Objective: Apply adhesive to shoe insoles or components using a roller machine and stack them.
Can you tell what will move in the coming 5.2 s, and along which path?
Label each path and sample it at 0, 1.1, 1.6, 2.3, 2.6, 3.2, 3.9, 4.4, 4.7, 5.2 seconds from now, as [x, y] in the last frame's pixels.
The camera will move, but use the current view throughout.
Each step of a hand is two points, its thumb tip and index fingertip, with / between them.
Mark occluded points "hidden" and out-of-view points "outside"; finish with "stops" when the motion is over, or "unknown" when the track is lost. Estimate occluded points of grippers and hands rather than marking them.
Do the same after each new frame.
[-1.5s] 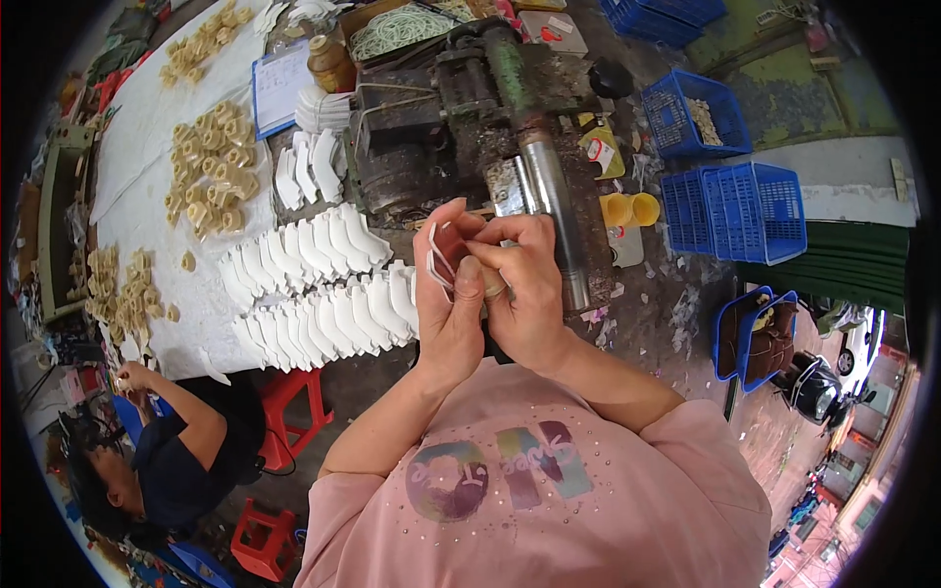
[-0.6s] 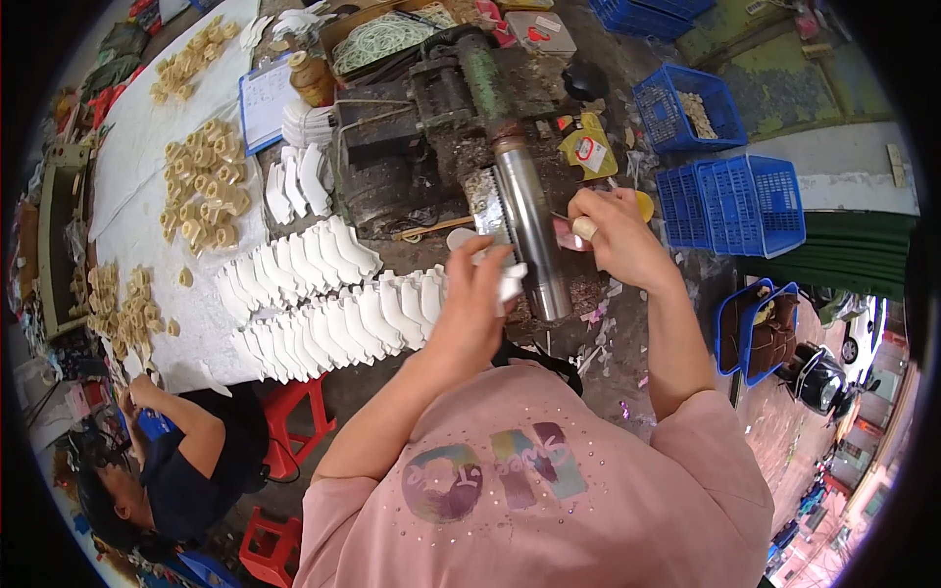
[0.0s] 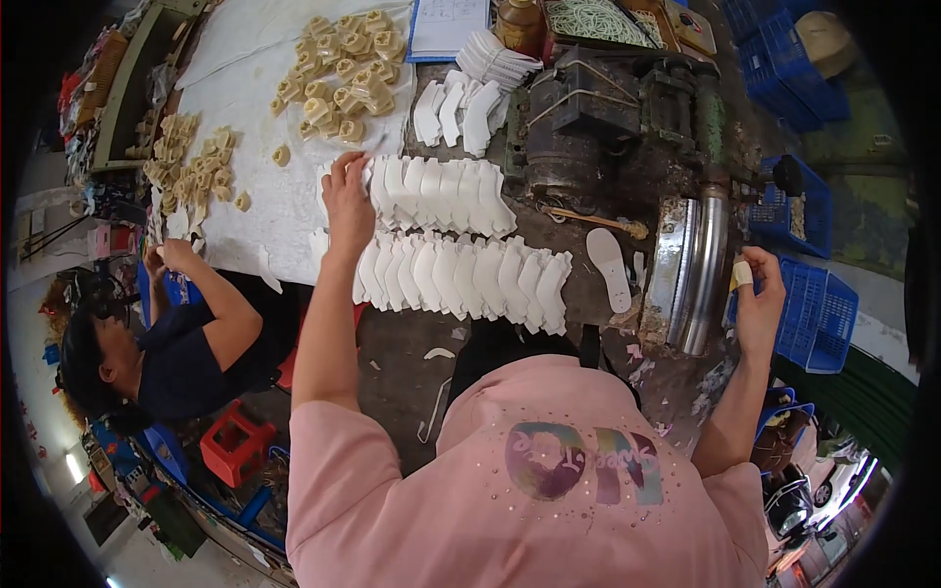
bunch of white and pink curved shoe pieces: [347, 173] [597, 247] [602, 240] [612, 268] [334, 171] [465, 215] [586, 264] [610, 273] [320, 170] [356, 186]
white and pink curved shoe piece: hidden hidden [655, 281] [647, 272] [346, 151] hidden hidden hidden hidden hidden
white and pink curved shoe piece: hidden hidden hidden hidden hidden hidden [731, 263] [648, 280] [337, 172] hidden
left hand: [359, 186]/[366, 157] [607, 254]/[623, 224] [625, 237]/[622, 211] [597, 282]/[623, 256] [345, 191]/[354, 163] [478, 222]/[494, 191] [604, 273]/[619, 236] [592, 284]/[626, 261] [327, 188]/[339, 157] [355, 199]/[364, 186]
right hand: [740, 261]/[743, 251] [606, 276]/[617, 243] [692, 290]/[697, 284] [734, 269]/[735, 252] [739, 262]/[739, 251] [659, 282]/[663, 261] [747, 273]/[749, 271] [736, 279]/[734, 259] [739, 266]/[740, 254] [745, 251]/[748, 236]

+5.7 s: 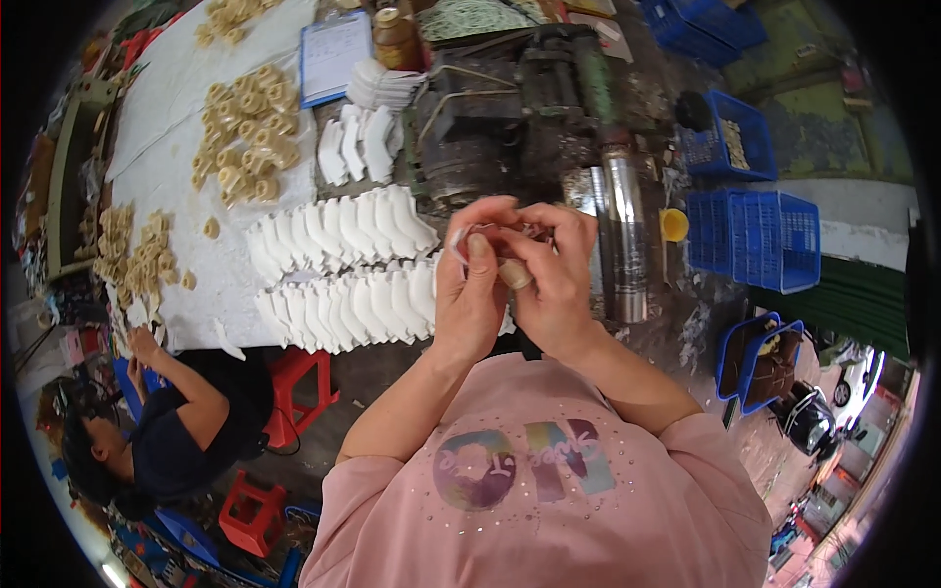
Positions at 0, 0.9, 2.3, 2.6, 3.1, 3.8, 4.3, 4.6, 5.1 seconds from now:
bunch of white and pink curved shoe pieces: [470, 244] [530, 243] [461, 244] [488, 242] [508, 233] [564, 259] [335, 240] [248, 262] [304, 266]
white and pink curved shoe piece: hidden hidden hidden hidden hidden [643, 253] [368, 218] [259, 265] hidden
left hand: [474, 237]/[503, 199] [536, 243]/[530, 236] [458, 241]/[502, 209] [480, 237]/[522, 210] [519, 223]/[530, 194] [573, 255]/[566, 238] [349, 235]/[340, 222] [252, 268]/[245, 266] [288, 234]/[305, 224]
right hand: [501, 263]/[501, 235] [664, 223]/[662, 201] [491, 268]/[493, 244] [514, 260]/[523, 248] [525, 257]/[532, 230] [659, 247]/[657, 242] [685, 214]/[685, 193] [687, 216]/[688, 190] [589, 239]/[596, 221]

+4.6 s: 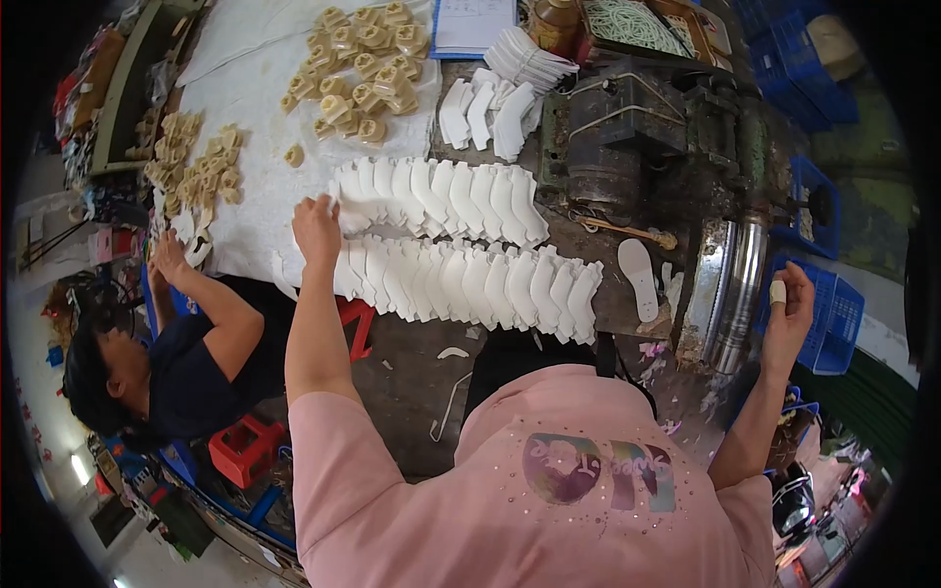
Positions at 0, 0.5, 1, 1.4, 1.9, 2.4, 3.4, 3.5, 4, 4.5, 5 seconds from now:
bunch of white and pink curved shoe pieces: [329, 200] [415, 224] [649, 273] [646, 278] [673, 282] [546, 307] [700, 304] [699, 303] [716, 306] [681, 290] [545, 270]
white and pink curved shoe piece: hidden hidden hidden [752, 307] [703, 301] [559, 286] hidden hidden hidden hidden hidden
white and pink curved shoe piece: hidden hidden hidden hidden hidden hidden hidden hidden [728, 317] [737, 304] [559, 237]
left hand: [332, 207]/[326, 203] [411, 186]/[424, 179] [649, 267]/[655, 246] [660, 237]/[647, 232] [681, 285]/[678, 269] [561, 322]/[566, 310] [705, 312]/[710, 285] [707, 312]/[710, 287] [749, 324]/[721, 298] [689, 297]/[691, 275] [549, 271]/[550, 263]
right hand: [779, 286]/[787, 264] [719, 290]/[732, 277] [647, 312]/[664, 298] [751, 335]/[758, 337] [754, 291]/[755, 277] [764, 294]/[768, 276] [693, 338]/[705, 333] [696, 337]/[707, 334] [735, 339]/[743, 336] [748, 304]/[746, 296] [761, 282]/[763, 271]

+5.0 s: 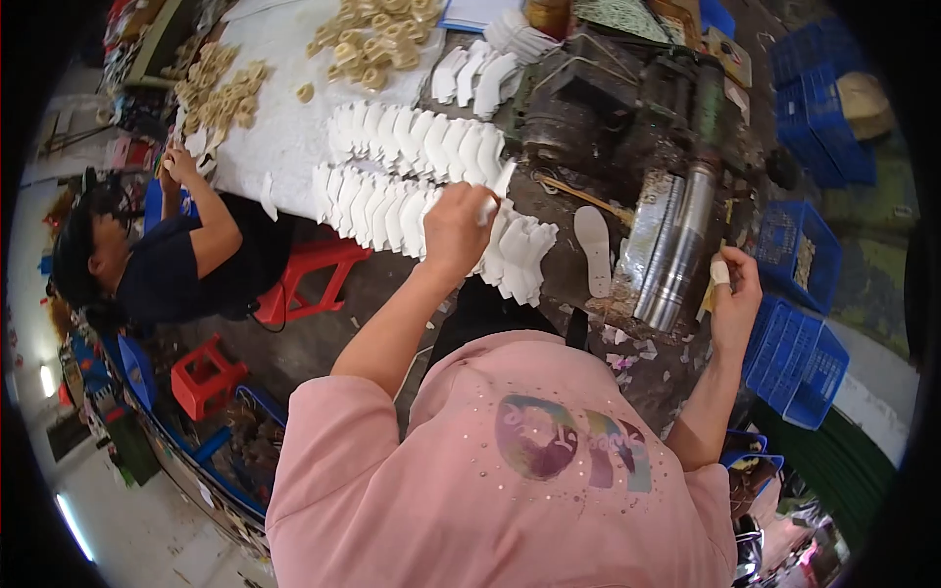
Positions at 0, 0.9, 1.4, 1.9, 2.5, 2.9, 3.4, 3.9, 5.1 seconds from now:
bunch of white and pink curved shoe pieces: [485, 210] [613, 237] [643, 255] [627, 219] [637, 225] [641, 220] [647, 218] [652, 225] [454, 221]
left hand: [489, 212]/[490, 203] [635, 240]/[653, 220] [672, 264]/[697, 241] [648, 207]/[656, 211] [643, 209]/[661, 207] [649, 200]/[660, 200] [653, 208]/[670, 216] [665, 220]/[675, 221] [460, 245]/[468, 236]
right hand: [716, 259]/[721, 249] [606, 270]/[620, 257] [660, 267]/[661, 260] [632, 272]/[644, 268] [632, 257]/[650, 254] [631, 260]/[654, 254] [640, 256]/[659, 242] [644, 252]/[658, 247] [722, 256]/[731, 235]

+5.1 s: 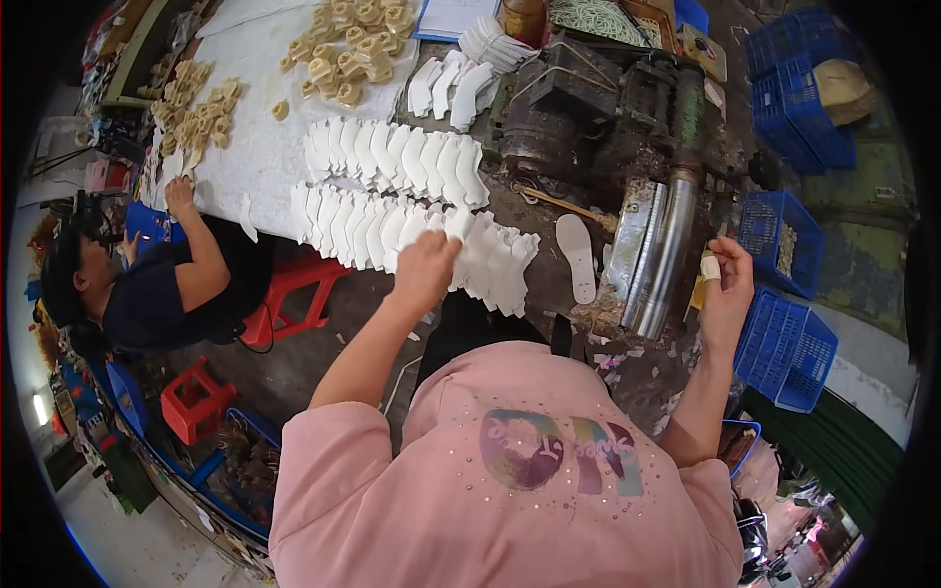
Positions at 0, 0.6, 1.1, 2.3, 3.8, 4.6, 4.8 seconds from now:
bunch of white and pink curved shoe pieces: [438, 235] [568, 268] [573, 257] [455, 231] [463, 218] [575, 252] [614, 257]
left hand: [445, 259]/[453, 250] [582, 254]/[605, 251] [594, 258]/[603, 238] [484, 221]/[502, 212] [481, 215]/[478, 208] [598, 251]/[635, 226] [638, 247]/[668, 214]
right hand: [707, 258]/[715, 238] [597, 287]/[614, 248] [710, 285]/[707, 280] [662, 280]/[669, 259] [707, 263]/[711, 247] [584, 271]/[597, 243] [606, 270]/[621, 251]

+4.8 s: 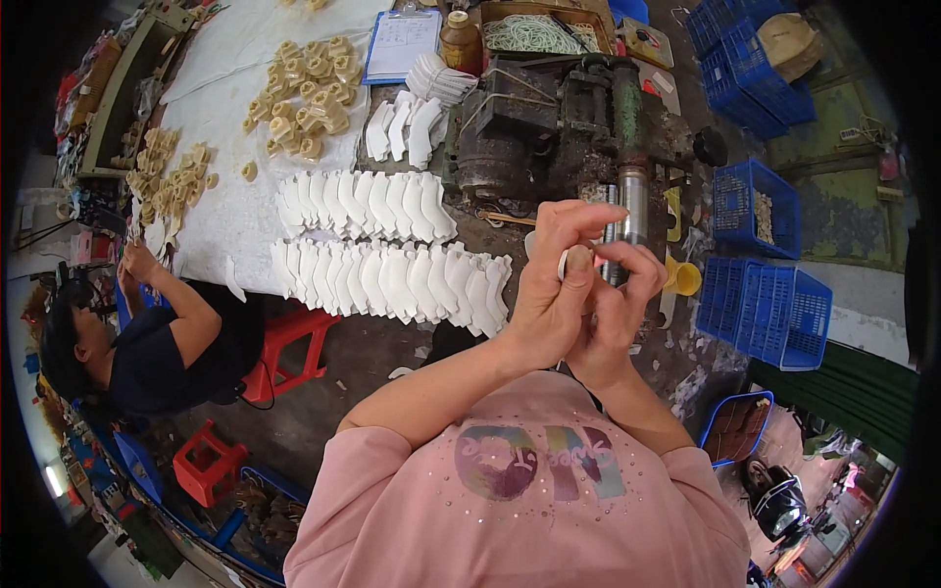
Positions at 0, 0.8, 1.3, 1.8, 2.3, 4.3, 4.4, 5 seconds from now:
bunch of white and pink curved shoe pieces: [569, 265] [545, 250] [368, 298] [547, 258] [496, 235] [532, 252] [570, 269] [343, 281]
white and pink curved shoe piece: hidden [589, 268] [370, 277] hidden hidden hidden hidden hidden
white and pink curved shoe piece: hidden hidden hidden hidden hidden [662, 239] [646, 273] [353, 260]
left hand: [585, 252]/[613, 214] [567, 253]/[559, 244] [386, 310]/[384, 300] [566, 249]/[604, 224] [527, 229]/[518, 231] [554, 241]/[550, 240] [582, 267]/[579, 252] [355, 282]/[351, 277]
right hand: [567, 278]/[577, 258] [669, 253]/[668, 238] [673, 232]/[675, 224] [547, 274]/[555, 251] [698, 241]/[697, 239] [682, 256]/[680, 249] [665, 267]/[659, 262] [671, 244]/[673, 235]

